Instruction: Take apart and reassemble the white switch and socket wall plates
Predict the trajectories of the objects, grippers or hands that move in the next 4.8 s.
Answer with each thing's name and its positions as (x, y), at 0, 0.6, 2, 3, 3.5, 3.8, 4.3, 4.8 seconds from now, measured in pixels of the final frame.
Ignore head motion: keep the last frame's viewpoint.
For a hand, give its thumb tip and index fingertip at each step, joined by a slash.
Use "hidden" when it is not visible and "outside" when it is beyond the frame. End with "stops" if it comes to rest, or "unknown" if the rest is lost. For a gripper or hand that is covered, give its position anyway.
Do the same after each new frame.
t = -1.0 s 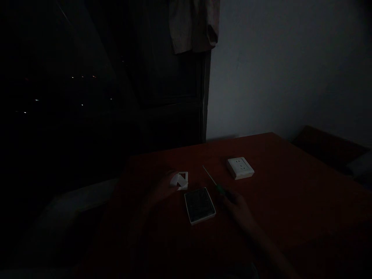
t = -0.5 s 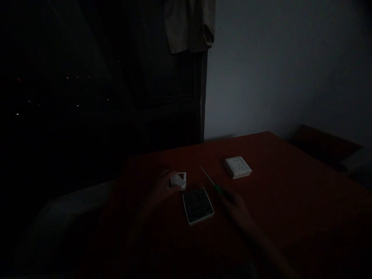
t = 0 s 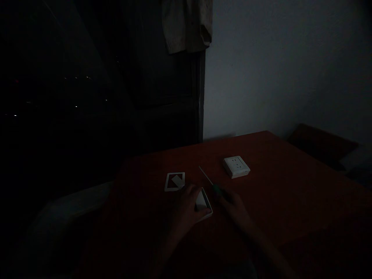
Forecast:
green-handled screwdriver: (215, 188) (215, 187) (208, 190) (211, 190) stops
white switch rocker: (178, 181) (178, 181) (178, 181) (177, 181) (178, 181) (177, 181) (192, 202) (193, 204)
left hand: (207, 211)/(205, 189) (207, 210)/(204, 188) (196, 200)/(197, 190) (181, 184)/(180, 177) (182, 186)/(180, 176) (180, 185)/(179, 174) (192, 212)/(194, 192) (193, 218)/(196, 196)
right hand: (217, 195)/(214, 188) (217, 195)/(214, 187) (202, 197)/(203, 196) (205, 193)/(205, 197) stops

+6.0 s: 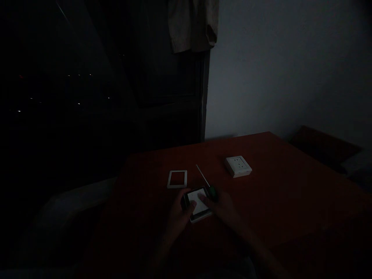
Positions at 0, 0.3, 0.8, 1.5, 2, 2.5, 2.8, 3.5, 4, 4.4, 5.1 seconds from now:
white square switch frame: (177, 179) (177, 179) (177, 179) (177, 179) (177, 179) (177, 179) (177, 179) (177, 179) (178, 179) (176, 176) (199, 201)
left hand: (194, 201)/(191, 190) (193, 199)/(190, 190) (192, 197)/(191, 190) (193, 197)/(191, 188) (189, 198)/(189, 190) (190, 200)/(189, 190) (191, 199)/(189, 190) (190, 199)/(188, 189) (176, 187)/(180, 169) (178, 183)/(175, 166) (198, 217)/(198, 188)
right hand: (201, 196)/(204, 194) (198, 195)/(203, 190) (197, 194)/(204, 192) (202, 192)/(204, 191) (198, 196)/(203, 192) (197, 199)/(204, 193) (196, 198)/(205, 194) (202, 191)/(205, 192) (218, 186)/(212, 188) (220, 186)/(213, 194) (216, 188)/(211, 196)

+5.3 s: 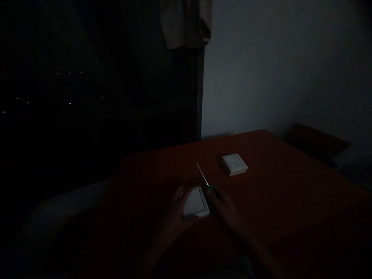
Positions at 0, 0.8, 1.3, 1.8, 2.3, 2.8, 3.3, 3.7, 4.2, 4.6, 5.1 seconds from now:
green-handled screwdriver: (209, 187) (208, 189) (221, 189) (223, 192) (227, 187) (233, 181) (233, 177) stops
white switch body: (195, 205) (195, 203) (201, 183) (218, 168) stops
left hand: (194, 218)/(193, 189) (193, 221)/(192, 189) (204, 197)/(202, 171) (219, 181)/(216, 160) (211, 178)/(208, 160) (188, 189)/(190, 180) (191, 191)/(192, 185) (192, 191)/(193, 184) (187, 197)/(188, 179) stops
right hand: (208, 191)/(205, 193) (204, 196)/(204, 195) (219, 193)/(215, 192) (222, 197)/(217, 194) (232, 191)/(225, 190) (238, 183)/(231, 177) (238, 179)/(233, 176) (231, 177)/(226, 172) (184, 182)/(183, 193) stops

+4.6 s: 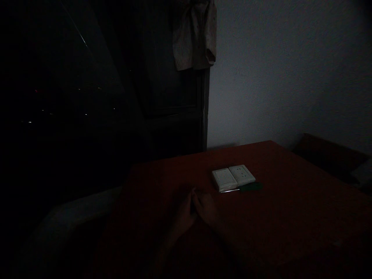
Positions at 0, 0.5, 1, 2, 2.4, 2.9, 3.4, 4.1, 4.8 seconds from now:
left hand: (194, 208)/(195, 189) (193, 209)/(195, 189) (193, 208)/(197, 191) (193, 210)/(196, 194) (192, 210)/(197, 196) stops

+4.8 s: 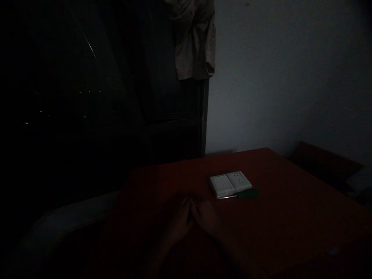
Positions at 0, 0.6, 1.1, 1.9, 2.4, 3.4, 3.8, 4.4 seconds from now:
green-handled screwdriver: (239, 195) (239, 195) (239, 195) (239, 195) (239, 195) (241, 200) (260, 177) (242, 178)
white switch body: (221, 186) (221, 186) (221, 186) (221, 186) (221, 186) (221, 186) (221, 186) (214, 190)
white socket wall plate: (239, 181) (239, 181) (239, 181) (239, 181) (239, 181) (239, 181) (239, 181) (230, 185)
left hand: (190, 216)/(195, 203) (190, 217)/(194, 203) (189, 216)/(194, 202) (189, 216)/(194, 202) (188, 218)/(195, 204) (195, 215)/(200, 205) (212, 200)/(209, 183) (212, 200)/(208, 181)
right hand: (190, 202)/(187, 210) (190, 202)/(187, 209) (191, 202)/(187, 208) (190, 202)/(188, 210) (192, 206)/(187, 209) (247, 204)/(238, 197) (261, 182)/(258, 180) (239, 182)/(240, 187)

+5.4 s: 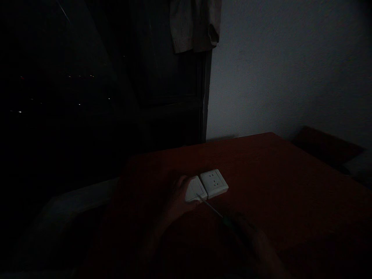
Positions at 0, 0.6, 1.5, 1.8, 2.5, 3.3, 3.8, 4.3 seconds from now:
right hand: (233, 234)/(225, 215) (235, 241)/(226, 220) (227, 230)/(218, 219) (226, 232)/(218, 221) (227, 225)/(220, 219) (232, 232)/(222, 215) (232, 231)/(222, 215) (221, 224)/(215, 225)

